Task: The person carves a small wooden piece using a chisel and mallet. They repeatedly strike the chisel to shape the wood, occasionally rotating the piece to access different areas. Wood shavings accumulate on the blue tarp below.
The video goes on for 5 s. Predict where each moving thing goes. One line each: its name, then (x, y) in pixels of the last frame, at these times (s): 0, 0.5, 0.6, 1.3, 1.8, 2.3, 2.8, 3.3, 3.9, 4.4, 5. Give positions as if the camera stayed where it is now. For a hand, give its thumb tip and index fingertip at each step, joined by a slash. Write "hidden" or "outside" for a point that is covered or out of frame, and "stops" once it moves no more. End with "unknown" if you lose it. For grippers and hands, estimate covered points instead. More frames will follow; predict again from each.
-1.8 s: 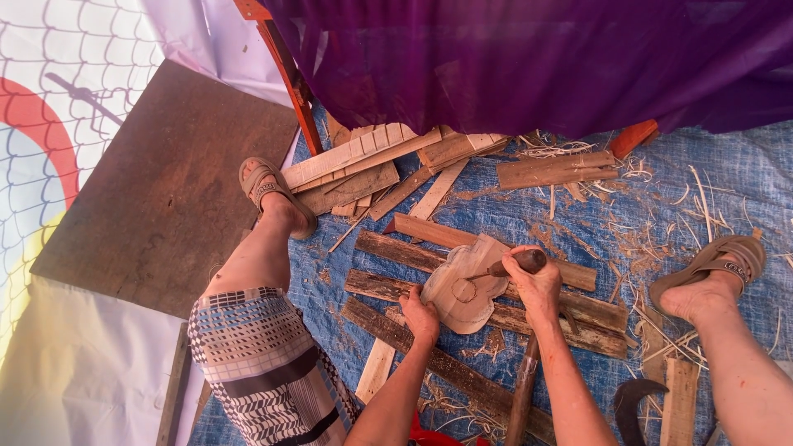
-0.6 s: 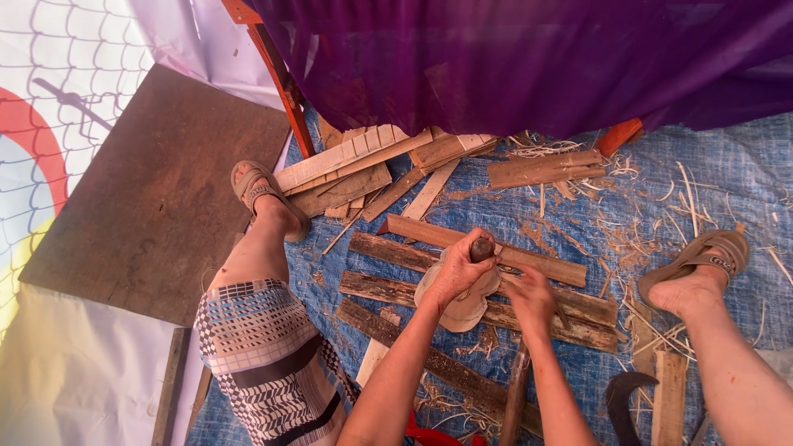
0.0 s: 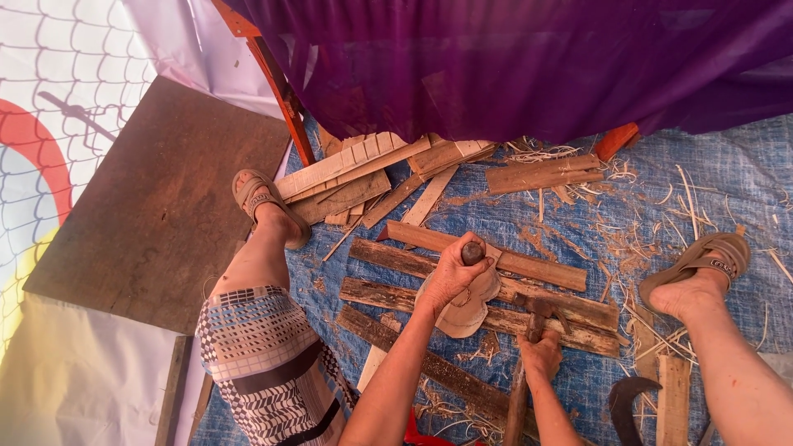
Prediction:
claw hammer with wooden handle: (532, 341) (530, 340) (530, 340) (531, 340) (534, 338) (567, 249) (588, 230) (587, 252) (511, 259) (506, 262) (605, 247)
right hand: (519, 334)/(540, 338) (519, 335)/(540, 338) (519, 335)/(541, 338) (519, 336)/(540, 338) (519, 334)/(537, 333) (550, 256)/(556, 252) (533, 253)/(555, 264) (552, 260)/(574, 276) (497, 274)/(511, 275) (500, 271)/(510, 272) (584, 258)/(585, 255)

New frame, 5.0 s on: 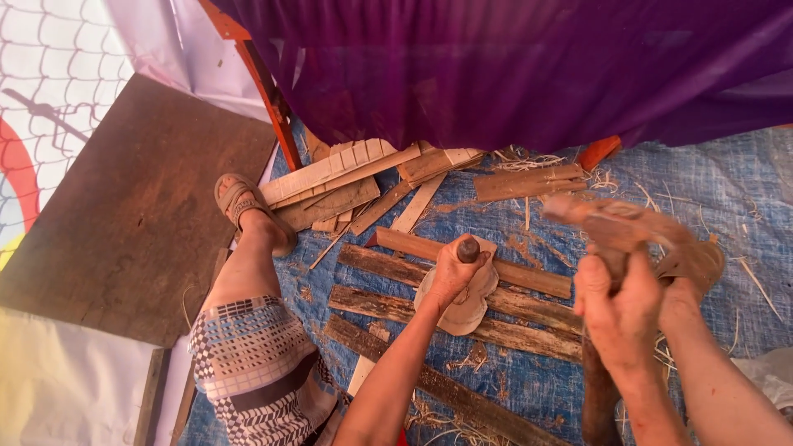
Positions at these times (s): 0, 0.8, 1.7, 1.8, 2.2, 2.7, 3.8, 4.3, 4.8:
wooden-handled chisel: (467, 253) (475, 263) (477, 265) (477, 260) (478, 254) (473, 258) (471, 257) (473, 255) (476, 241)
claw hammer with wooden handle: (610, 248) (504, 270) (525, 260) (540, 245) (526, 246) (552, 247) (602, 252) (526, 292) (491, 307)
left hand: (487, 256)/(472, 259) (496, 263)/(489, 263) (495, 268)/(486, 262) (494, 268)/(484, 262) (497, 267)/(486, 262) (492, 265)/(481, 258) (490, 262)/(477, 256) (490, 261)/(478, 256) (489, 247)/(478, 248)
right hand: (586, 259)/(586, 256) (500, 280)/(513, 289) (517, 272)/(529, 263) (525, 269)/(537, 270) (518, 262)/(525, 276) (536, 265)/(550, 278) (556, 264)/(580, 275) (514, 292)/(520, 291) (490, 321)/(501, 315)

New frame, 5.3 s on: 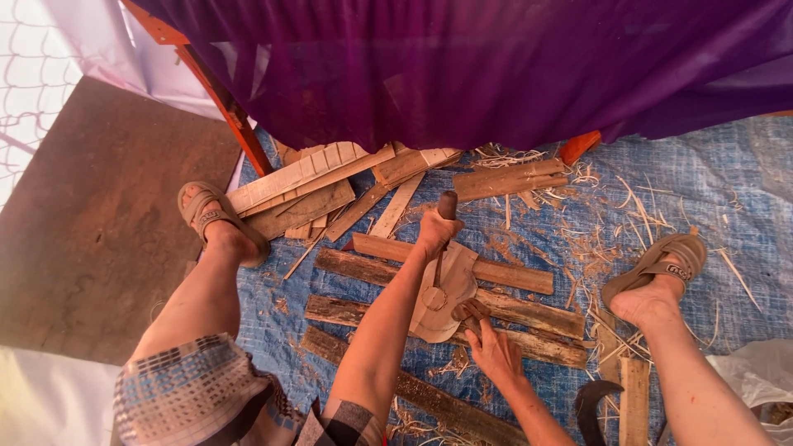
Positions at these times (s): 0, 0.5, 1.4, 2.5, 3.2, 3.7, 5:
wooden-handled chisel: (445, 223) (435, 216) (383, 254) (434, 260) (448, 268) stops
claw hammer with wooden handle: (472, 318) (470, 320) (469, 315) (467, 313) (517, 263) (535, 272) (511, 266)
left hand: (460, 227)/(449, 221) (451, 217)/(442, 213) (386, 232)/(374, 237) (456, 259)/(441, 267) (467, 264)/(455, 268) (461, 267)/(452, 269) (470, 276)/(458, 271)
right hand: (468, 331)/(480, 327) (464, 335)/(477, 330) (464, 330)/(477, 321) (463, 327)/(477, 319) (510, 275)/(511, 279) (509, 294)/(511, 290) (498, 285)/(508, 264)

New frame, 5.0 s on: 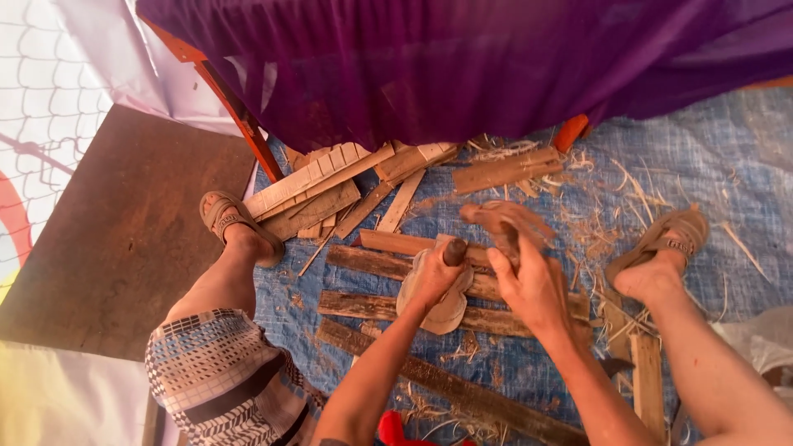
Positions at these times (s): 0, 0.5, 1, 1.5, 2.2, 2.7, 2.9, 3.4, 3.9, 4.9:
wooden-handled chisel: (454, 254) (456, 248) (461, 256) (464, 251) (463, 249) (465, 249) (464, 241) (439, 220) (413, 223) (400, 299)
claw hammer with wooden handle: (508, 232) (478, 244) (485, 249) (499, 235) (496, 231) (516, 291) (505, 299) (476, 303) (458, 294) (483, 306)
left hand: (478, 257)/(466, 253) (473, 260)/(465, 261) (480, 260)/(470, 257) (479, 258)/(469, 255) (480, 259)/(471, 254) (484, 256)/(474, 251) (480, 246)/(472, 244) (455, 210)/(445, 213) (426, 204)/(415, 213) (412, 286)/(404, 283)
right hand: (497, 249)/(506, 231) (472, 261)/(480, 252) (483, 257)/(488, 255) (492, 250)/(500, 252) (491, 253)/(501, 240) (499, 288)/(509, 287) (486, 297)/(499, 295) (455, 303)/(482, 301) (443, 304)/(468, 304) (471, 311)/(473, 300)

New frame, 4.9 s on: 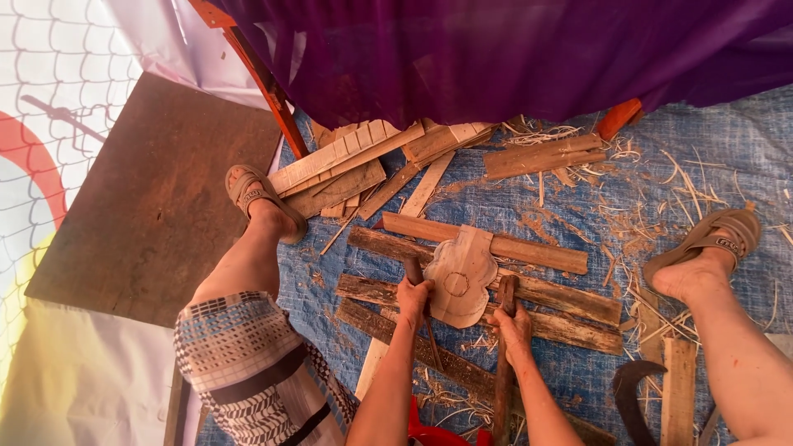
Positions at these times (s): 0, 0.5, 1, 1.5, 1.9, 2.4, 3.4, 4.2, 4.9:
wooden-handled chisel: (419, 295) (417, 277) (440, 252) stops
flower-shaped wooden piece: (461, 279) (462, 287) (450, 312) stops
left hand: (433, 283)/(424, 279) (433, 258)/(424, 258) (464, 247)/(449, 253) stops

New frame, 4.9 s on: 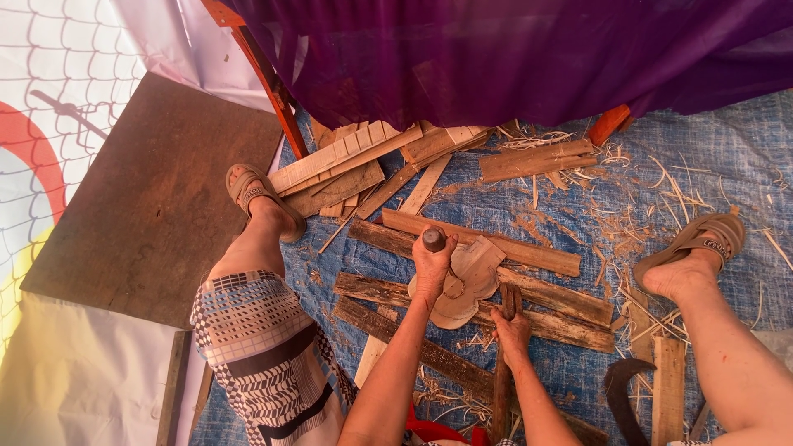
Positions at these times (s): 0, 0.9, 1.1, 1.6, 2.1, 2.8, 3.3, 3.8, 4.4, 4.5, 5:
wooden-handled chisel: (434, 243) (462, 251) (468, 250) (470, 247) (468, 254) (466, 227) (468, 232) (468, 231) (463, 238) stops
claw hammer with wooden handle: (508, 313) (551, 240) (536, 239) (496, 242) (499, 241) (569, 230) (549, 196) (515, 209) (481, 223) (497, 209) (523, 206)
left hand: (456, 236)/(442, 244) (479, 248)/(469, 249) (483, 248)/(476, 249) (485, 249)/(478, 247) (486, 252)/(475, 251) (484, 228)/(471, 228) (482, 231)/(473, 231) stops
right hand: (492, 308)/(496, 312) (536, 241)/(530, 252) (515, 250)/(519, 246) (478, 250)/(473, 240) (480, 249)/(492, 237) (546, 236)/(541, 249) (514, 218)/(520, 239) (501, 213)/(514, 243) (471, 231)/(476, 214) (482, 220)/(484, 224) (505, 211)/(513, 219)

